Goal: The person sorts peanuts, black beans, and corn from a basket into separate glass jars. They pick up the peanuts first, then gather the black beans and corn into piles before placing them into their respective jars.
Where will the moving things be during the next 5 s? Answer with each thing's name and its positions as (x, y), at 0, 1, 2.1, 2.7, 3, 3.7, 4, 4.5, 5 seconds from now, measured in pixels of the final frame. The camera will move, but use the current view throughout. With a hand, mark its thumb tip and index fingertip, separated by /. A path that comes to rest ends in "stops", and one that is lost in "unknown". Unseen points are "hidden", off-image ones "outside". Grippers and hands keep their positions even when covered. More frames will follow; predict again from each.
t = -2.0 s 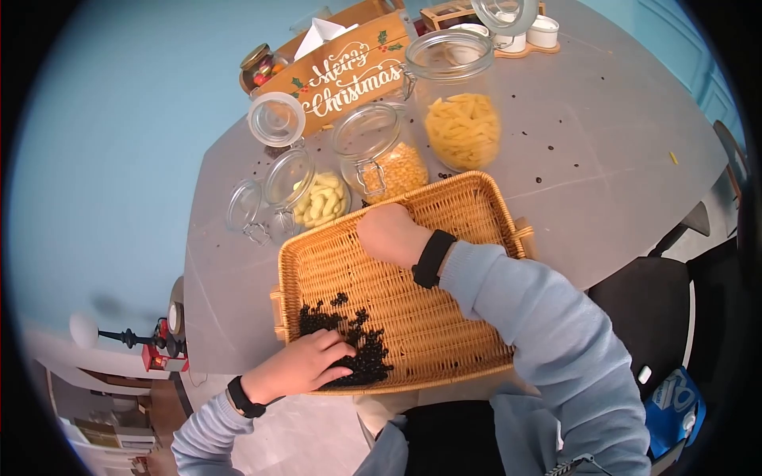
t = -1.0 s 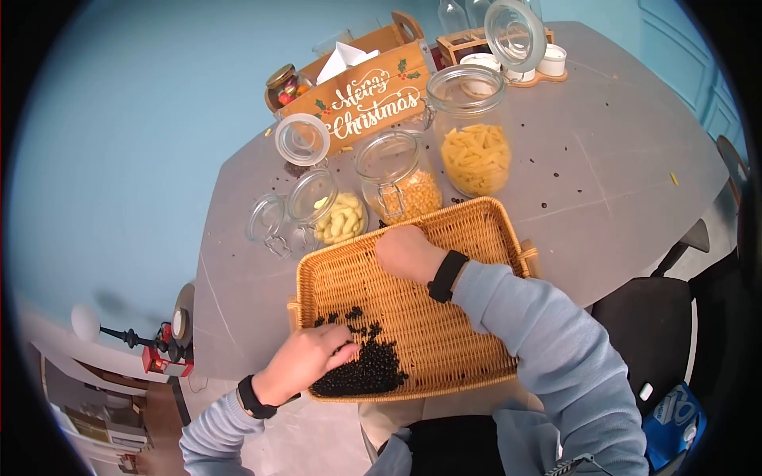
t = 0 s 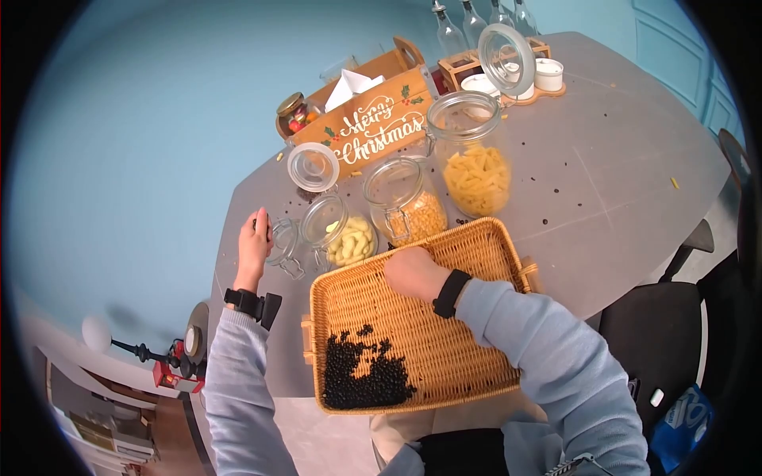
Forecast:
black beans: (262, 226) (276, 231) (361, 379) (362, 373) (361, 376) (350, 373) (302, 309) (271, 225) (283, 237)
left hand: (263, 209)/(268, 228) (283, 224)/(283, 229) (360, 338)/(366, 330) (375, 407)/(377, 398) (374, 401)/(368, 396) (370, 369)/(359, 373) (322, 298)/(319, 302) (279, 209)/(275, 224) (288, 221)/(284, 236)

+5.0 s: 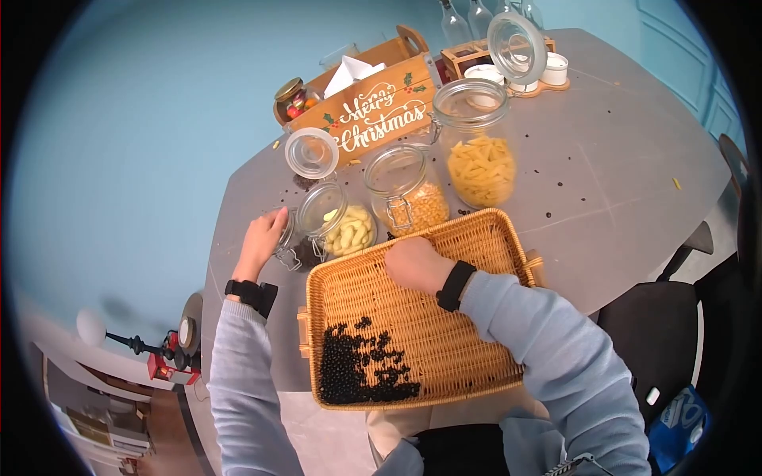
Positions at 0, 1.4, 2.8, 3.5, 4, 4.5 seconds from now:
black beans: (279, 226) (358, 348) (358, 374) (360, 384) (353, 370) (353, 380)
left hand: (284, 209)/(280, 225) (408, 395)/(417, 387) (358, 339)/(378, 333) (384, 362)/(395, 360) (380, 389)/(399, 389) (355, 356)/(362, 354)

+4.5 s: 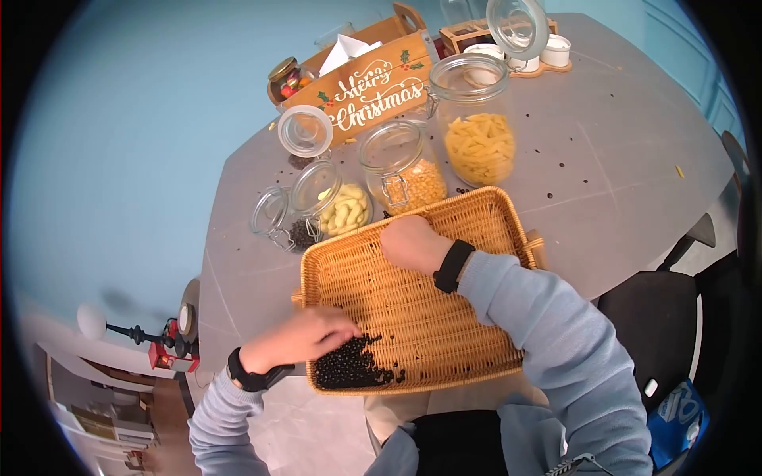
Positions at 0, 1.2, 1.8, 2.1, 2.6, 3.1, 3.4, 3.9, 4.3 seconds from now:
black beans: (349, 364) (357, 361) (355, 363) (322, 319) (258, 195) (269, 203) (353, 361) stops
left hand: (350, 340)/(357, 337) (363, 375)/(353, 367) (366, 367)/(350, 365) (336, 315)/(329, 317) (269, 185)/(264, 190) (275, 188)/(274, 203) (274, 202)/(270, 214) (403, 373)/(407, 364) (369, 377)/(357, 372)

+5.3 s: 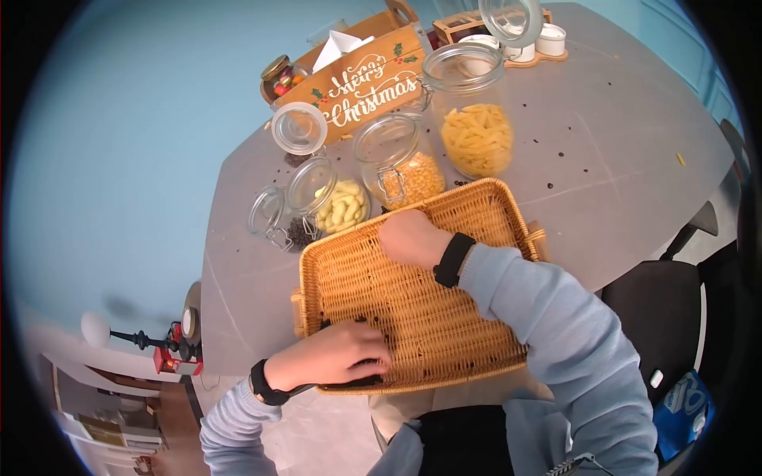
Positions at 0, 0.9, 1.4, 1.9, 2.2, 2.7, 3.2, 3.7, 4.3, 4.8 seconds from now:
black beans: (357, 361) (349, 363) (349, 370) (319, 333) (254, 221) (254, 187) (350, 360) (343, 347) (342, 366) (343, 358)
left hand: (380, 376)/(383, 368) (363, 380)/(355, 376) (368, 374)/(352, 375) (336, 324)/(328, 331) (257, 197)/(265, 237) (254, 170)/(262, 192) (260, 192)/(263, 205) (388, 375)/(383, 369) (379, 328)/(381, 318) (342, 311)/(336, 306)

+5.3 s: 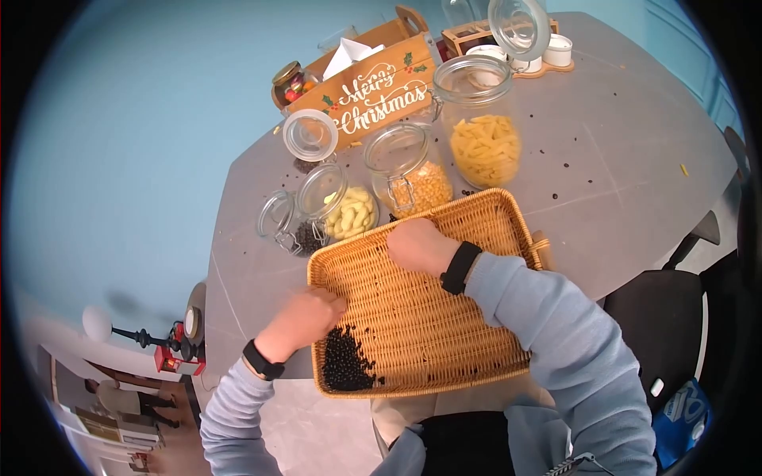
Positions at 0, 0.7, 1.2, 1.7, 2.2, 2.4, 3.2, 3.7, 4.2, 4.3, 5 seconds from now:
black beans: (346, 362) (347, 369) (349, 370) (354, 373) (356, 366) (355, 368) (353, 364) (258, 209) (275, 206) (277, 209) (341, 356)
left hand: (342, 312)/(336, 309) (369, 340)/(366, 338) (382, 384)/(375, 380) (372, 363)/(374, 354) (363, 387)/(359, 376) (365, 386)/(358, 377) (370, 360)/(355, 362) (271, 197)/(268, 217) (280, 191)/(277, 204) (281, 196)/(277, 207) (392, 387)/(387, 381)

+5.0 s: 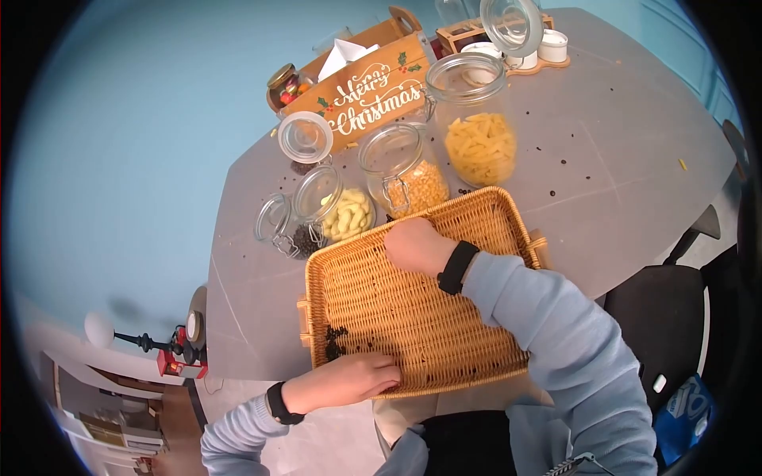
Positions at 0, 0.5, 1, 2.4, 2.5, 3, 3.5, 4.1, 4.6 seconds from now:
black beans: (341, 357) (348, 367) (350, 367) (350, 372) (352, 372) (355, 373) (353, 376) (334, 348) (254, 213)
left hand: (391, 388)/(386, 382) (344, 332)/(339, 323) (347, 330)/(340, 324) (360, 354)/(360, 348) (361, 366)/(364, 354) (360, 388)/(356, 381) (365, 383)/(352, 384) (359, 340)/(346, 345) (270, 194)/(264, 215)

